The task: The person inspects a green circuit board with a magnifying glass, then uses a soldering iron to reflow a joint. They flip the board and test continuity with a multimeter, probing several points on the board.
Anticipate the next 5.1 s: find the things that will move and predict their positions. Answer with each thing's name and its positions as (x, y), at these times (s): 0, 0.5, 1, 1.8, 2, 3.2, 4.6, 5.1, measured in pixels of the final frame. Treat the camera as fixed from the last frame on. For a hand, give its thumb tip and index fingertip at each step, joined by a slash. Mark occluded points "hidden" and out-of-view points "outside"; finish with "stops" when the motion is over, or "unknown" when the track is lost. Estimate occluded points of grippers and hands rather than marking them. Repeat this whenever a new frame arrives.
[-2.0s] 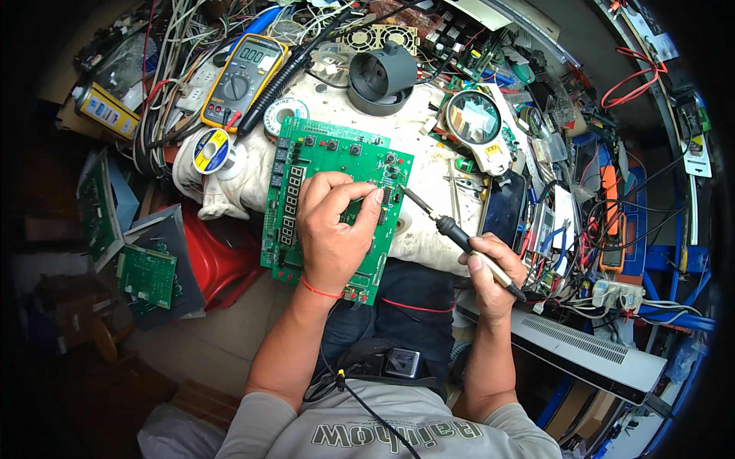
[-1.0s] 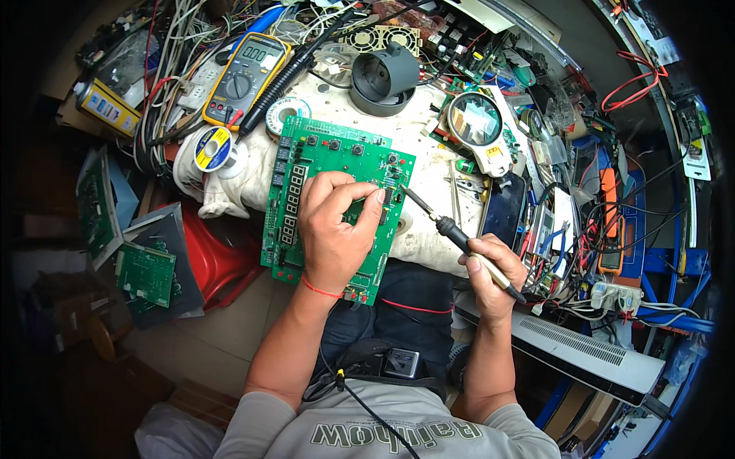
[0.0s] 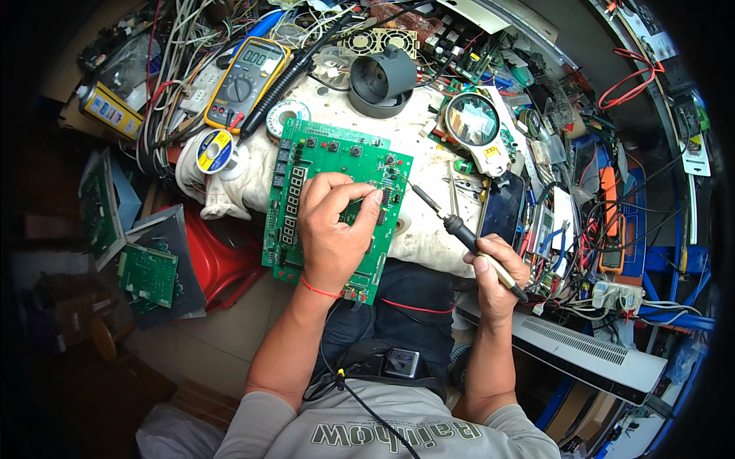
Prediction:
soldering iron: (466, 236) (454, 238) (450, 239) (586, 186) (587, 132) hidden hidden hidden
green circuit board with digit display and buttons: (341, 216) (341, 216) (341, 216) (341, 216) (341, 216) (341, 216) (356, 211) (399, 210)
right hand: (471, 259)/(474, 239) (456, 261)/(460, 243) (453, 262)/(456, 246) (588, 204)/(593, 190) (592, 136)/(591, 132) (565, 152)/(547, 138) (406, 224)/(417, 199) (416, 246)/(417, 223)

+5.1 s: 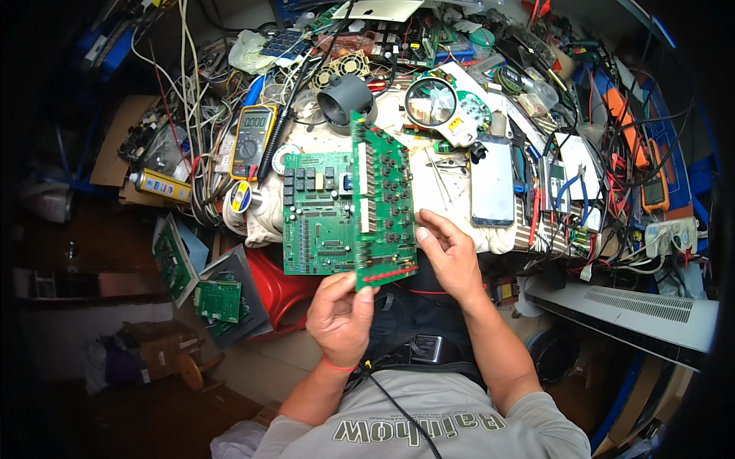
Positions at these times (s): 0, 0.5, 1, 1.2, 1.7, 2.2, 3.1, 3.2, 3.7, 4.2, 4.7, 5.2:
green circuit board with digit display and buttons: (382, 204) (426, 196) (416, 196) (417, 196) (426, 192) (443, 199) (397, 198) (398, 198) (390, 205) (375, 208) stops
left hand: (366, 290)/(351, 273) (441, 283)/(431, 266) (339, 256)/(331, 240) (242, 188)/(244, 177) (252, 135)/(244, 122) (247, 130)/(244, 115) (372, 292)/(368, 268) (376, 295)/(370, 270) (379, 287)/(362, 266) (356, 282)/(343, 265) stops
right hand: (418, 233)/(420, 212) (441, 282)/(451, 248) (418, 289)/(421, 265) (419, 290)/(424, 265) (435, 294)/(442, 267) (444, 300)/(460, 271) (388, 293)/(387, 269) (386, 292)/(386, 267) (414, 263)/(410, 241) (411, 173)/(409, 138) stops

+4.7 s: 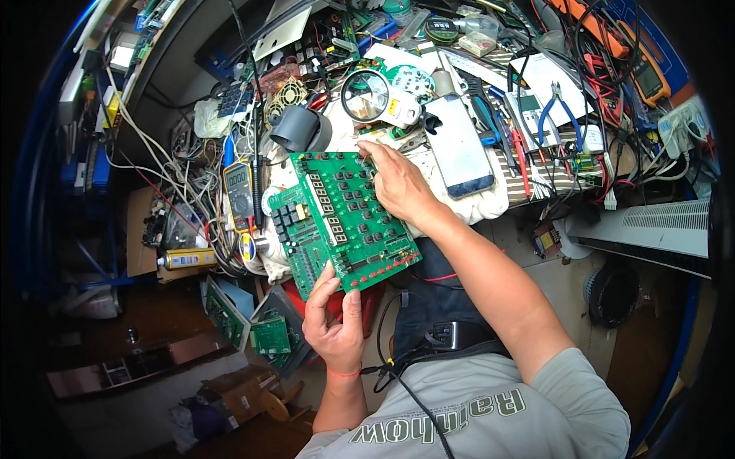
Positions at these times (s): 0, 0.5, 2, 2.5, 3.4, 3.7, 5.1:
green circuit board with digit display and buttons: (355, 218) (357, 217) (357, 216) (369, 207) (376, 199) (376, 199) (366, 211)
left hand: (353, 292)/(335, 278) (354, 291)/(337, 278) (358, 289)/(341, 279) (382, 284)/(365, 271) (385, 283)/(369, 270) (386, 283)/(370, 270) (369, 288)/(353, 276)
right hand: (384, 172)/(363, 141) (382, 171)/(364, 142) (382, 171)/(365, 144) (395, 166)/(371, 141) (405, 158)/(380, 138) (404, 158)/(380, 138) (395, 169)/(373, 147)

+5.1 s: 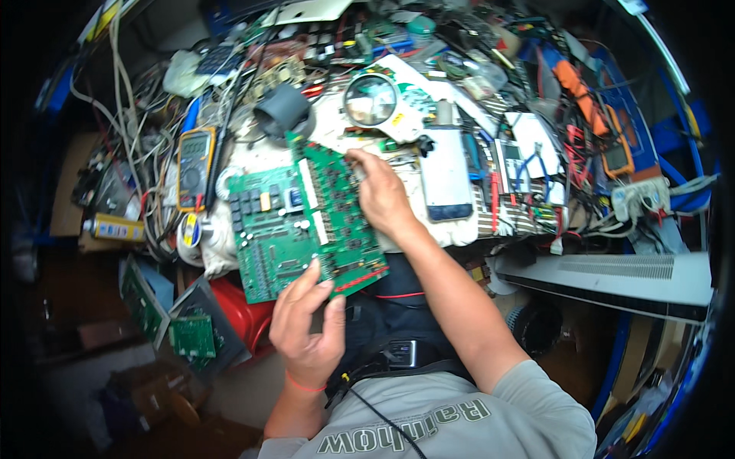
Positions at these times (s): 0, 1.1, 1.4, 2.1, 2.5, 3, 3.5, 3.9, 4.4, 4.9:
green circuit board with digit display and buttons: (339, 216) (329, 226) stops
left hand: (338, 297)/(327, 282) (314, 304)/(297, 279) (317, 303)/(302, 280) (314, 301)/(298, 277) (314, 304)/(299, 281) (314, 304)/(299, 282) (301, 304)/(284, 284) (243, 310)/(228, 294) (262, 314)/(252, 296) (393, 349)/(394, 339)
right hand: (367, 180)/(353, 153) (465, 255)/(459, 235) (433, 266)/(425, 246) (400, 275)/(399, 248) (402, 275)/(403, 245) unknown

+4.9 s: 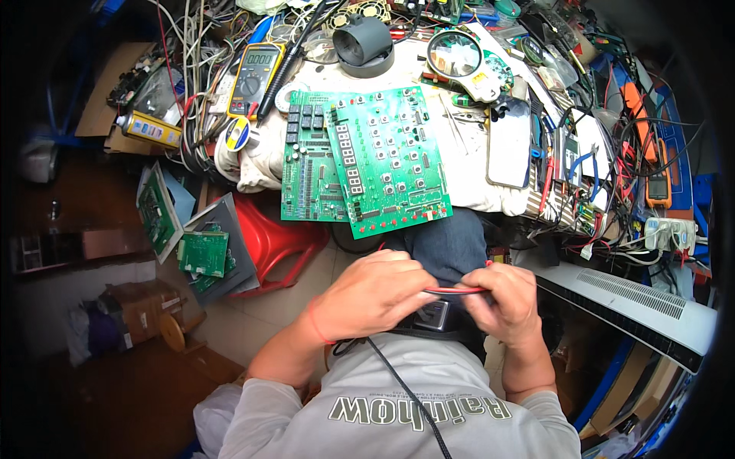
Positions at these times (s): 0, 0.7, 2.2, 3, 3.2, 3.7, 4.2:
red multimeter probe: (487, 272) (480, 257) (402, 291) (389, 289) (390, 279) (393, 282) (407, 292)
left hand: (428, 298)/(430, 288) (369, 334)/(379, 312) (375, 256)/(386, 233) (378, 254)/(382, 228) (375, 248)/(379, 223) (379, 251)/(383, 227) (380, 252)/(381, 234)
right hand: (462, 288)/(471, 279) (481, 319)/(463, 248) (394, 298)/(379, 275) (392, 295)/(371, 273) (392, 295)/(373, 272) stops

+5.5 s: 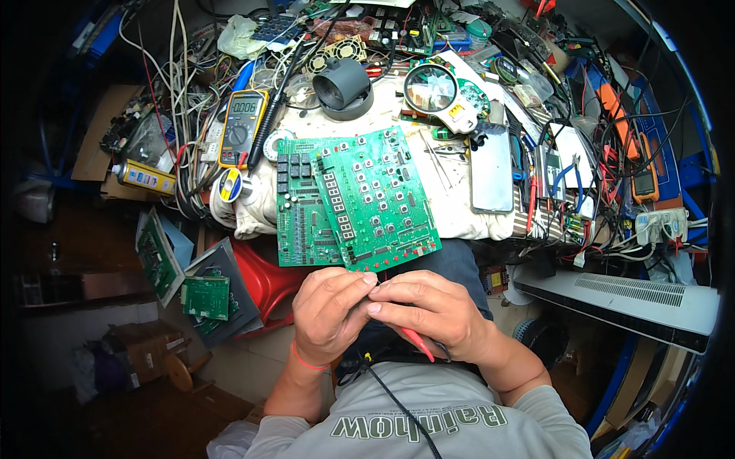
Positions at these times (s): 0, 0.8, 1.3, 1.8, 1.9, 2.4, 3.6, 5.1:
red multimeter probe: (404, 326) (299, 277) (320, 160) (347, 137) (347, 137) (356, 141) (362, 144) (369, 145)
black multimeter probe: (434, 339) (449, 280) (453, 175) (433, 161) (433, 161) (425, 167) (419, 165) hidden
left hand: (376, 296)/(370, 275) (316, 266)/(312, 245) (327, 157)/(328, 143) (357, 129)/(358, 132) (360, 129)/(358, 132) (369, 134)/(364, 138) (375, 141)/(370, 140) (382, 144)/(376, 145)
right hand: (395, 327)/(372, 304) (445, 308)/(420, 260) (440, 178)/(442, 160) (421, 155)/(418, 150) (420, 156)/(418, 151) (414, 164)/(415, 156) (407, 165)/(408, 152) unknown

